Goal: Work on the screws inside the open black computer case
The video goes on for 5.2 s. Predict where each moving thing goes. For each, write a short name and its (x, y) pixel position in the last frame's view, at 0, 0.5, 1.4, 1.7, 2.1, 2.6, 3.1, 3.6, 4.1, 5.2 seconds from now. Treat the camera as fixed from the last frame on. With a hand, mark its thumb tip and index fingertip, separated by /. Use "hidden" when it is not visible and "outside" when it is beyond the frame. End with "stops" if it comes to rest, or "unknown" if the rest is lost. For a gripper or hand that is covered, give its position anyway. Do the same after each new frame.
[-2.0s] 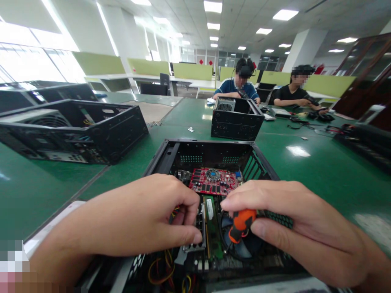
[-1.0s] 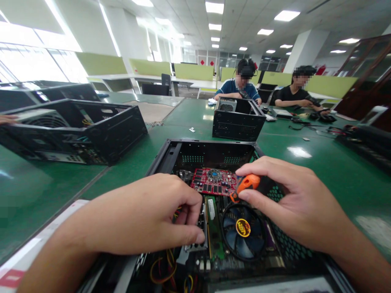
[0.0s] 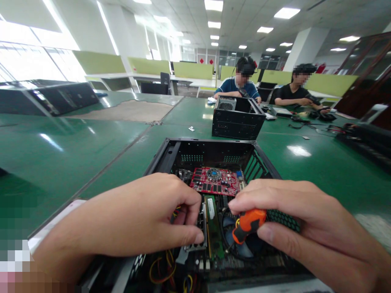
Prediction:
orange and black screwdriver: (246, 226) (249, 231) (243, 183) (245, 185) (251, 209) (245, 226) (248, 182) (244, 184) (243, 182) (244, 230)
right hand: (246, 232)/(223, 222) (235, 241)/(222, 231) (249, 183)/(230, 173) (244, 184)/(233, 183) (248, 210)/(227, 195) (238, 239)/(226, 227) (255, 184)/(235, 176) (250, 182)/(232, 177) (245, 182)/(226, 162) (239, 239)/(213, 227)

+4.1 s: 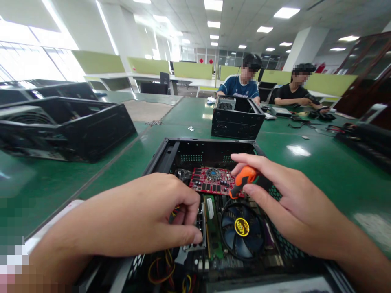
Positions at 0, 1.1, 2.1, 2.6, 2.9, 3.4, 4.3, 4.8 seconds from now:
orange and black screwdriver: (241, 181) (241, 230) (245, 179) (246, 189) (242, 182) (249, 193) (253, 234) (246, 181)
right hand: (243, 182)/(224, 162) (236, 239)/(210, 227) (246, 179)/(229, 170) (239, 189)/(231, 189) (249, 181)/(225, 164) (250, 195)/(227, 178) (224, 256)/(238, 242) (250, 184)/(237, 178)

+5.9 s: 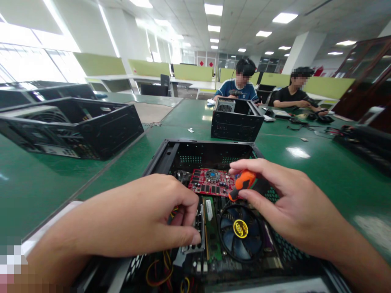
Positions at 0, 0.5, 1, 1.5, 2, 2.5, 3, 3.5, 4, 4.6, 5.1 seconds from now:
orange and black screwdriver: (241, 185) (241, 196) (241, 225) (246, 216) (243, 190) (239, 183) (240, 183) (244, 220) (244, 222) (241, 222) (272, 173)
right hand: (243, 184)/(223, 174) (241, 196)/(230, 190) (239, 228)/(222, 218) (217, 229)/(248, 215) (245, 189)/(229, 181) (244, 182)/(229, 178) (242, 181)/(226, 173) (241, 221)/(219, 205) (240, 227)/(214, 211) (237, 228)/(213, 205) (273, 167)/(255, 160)

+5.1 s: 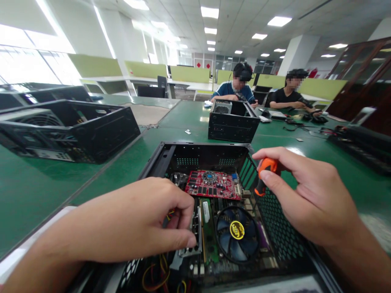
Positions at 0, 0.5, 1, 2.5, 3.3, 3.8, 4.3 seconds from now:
orange and black screwdriver: (264, 176) (273, 173) (273, 176) (270, 169) (243, 184) (242, 182) (239, 181)
right hand: (265, 170)/(248, 163) (274, 169)/(259, 170) (264, 174)/(265, 181) (271, 172)/(265, 165) (244, 182)/(236, 180) (245, 180)/(237, 178) (243, 177)/(227, 173)

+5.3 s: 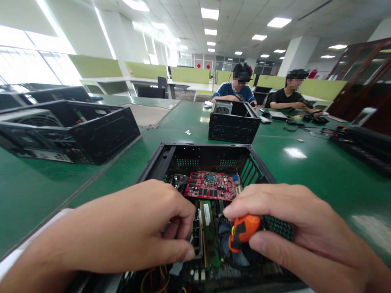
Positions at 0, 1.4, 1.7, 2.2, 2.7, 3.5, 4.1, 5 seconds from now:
orange and black screwdriver: (242, 233) (239, 189) (246, 195) (250, 231) (244, 230) (244, 188) (242, 188) (240, 194)
right hand: (239, 241)/(218, 230) (244, 187)/(223, 183) (237, 196)/(248, 202) (243, 229)/(223, 218) (243, 235)/(222, 232) (249, 190)/(233, 181) (248, 188)/(233, 182) (241, 197)/(217, 182)

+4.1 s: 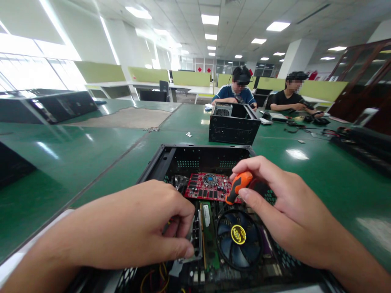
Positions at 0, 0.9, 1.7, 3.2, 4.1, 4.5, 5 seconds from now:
orange and black screwdriver: (238, 187) (235, 192) (238, 230) (234, 225) (237, 188) (235, 186) (239, 230)
right hand: (244, 187)/(230, 182) (236, 196)/(214, 181) (229, 242)/(211, 232) (233, 228)/(202, 211) (236, 188)/(222, 184) (241, 186)/(218, 169) (235, 237)/(211, 224)

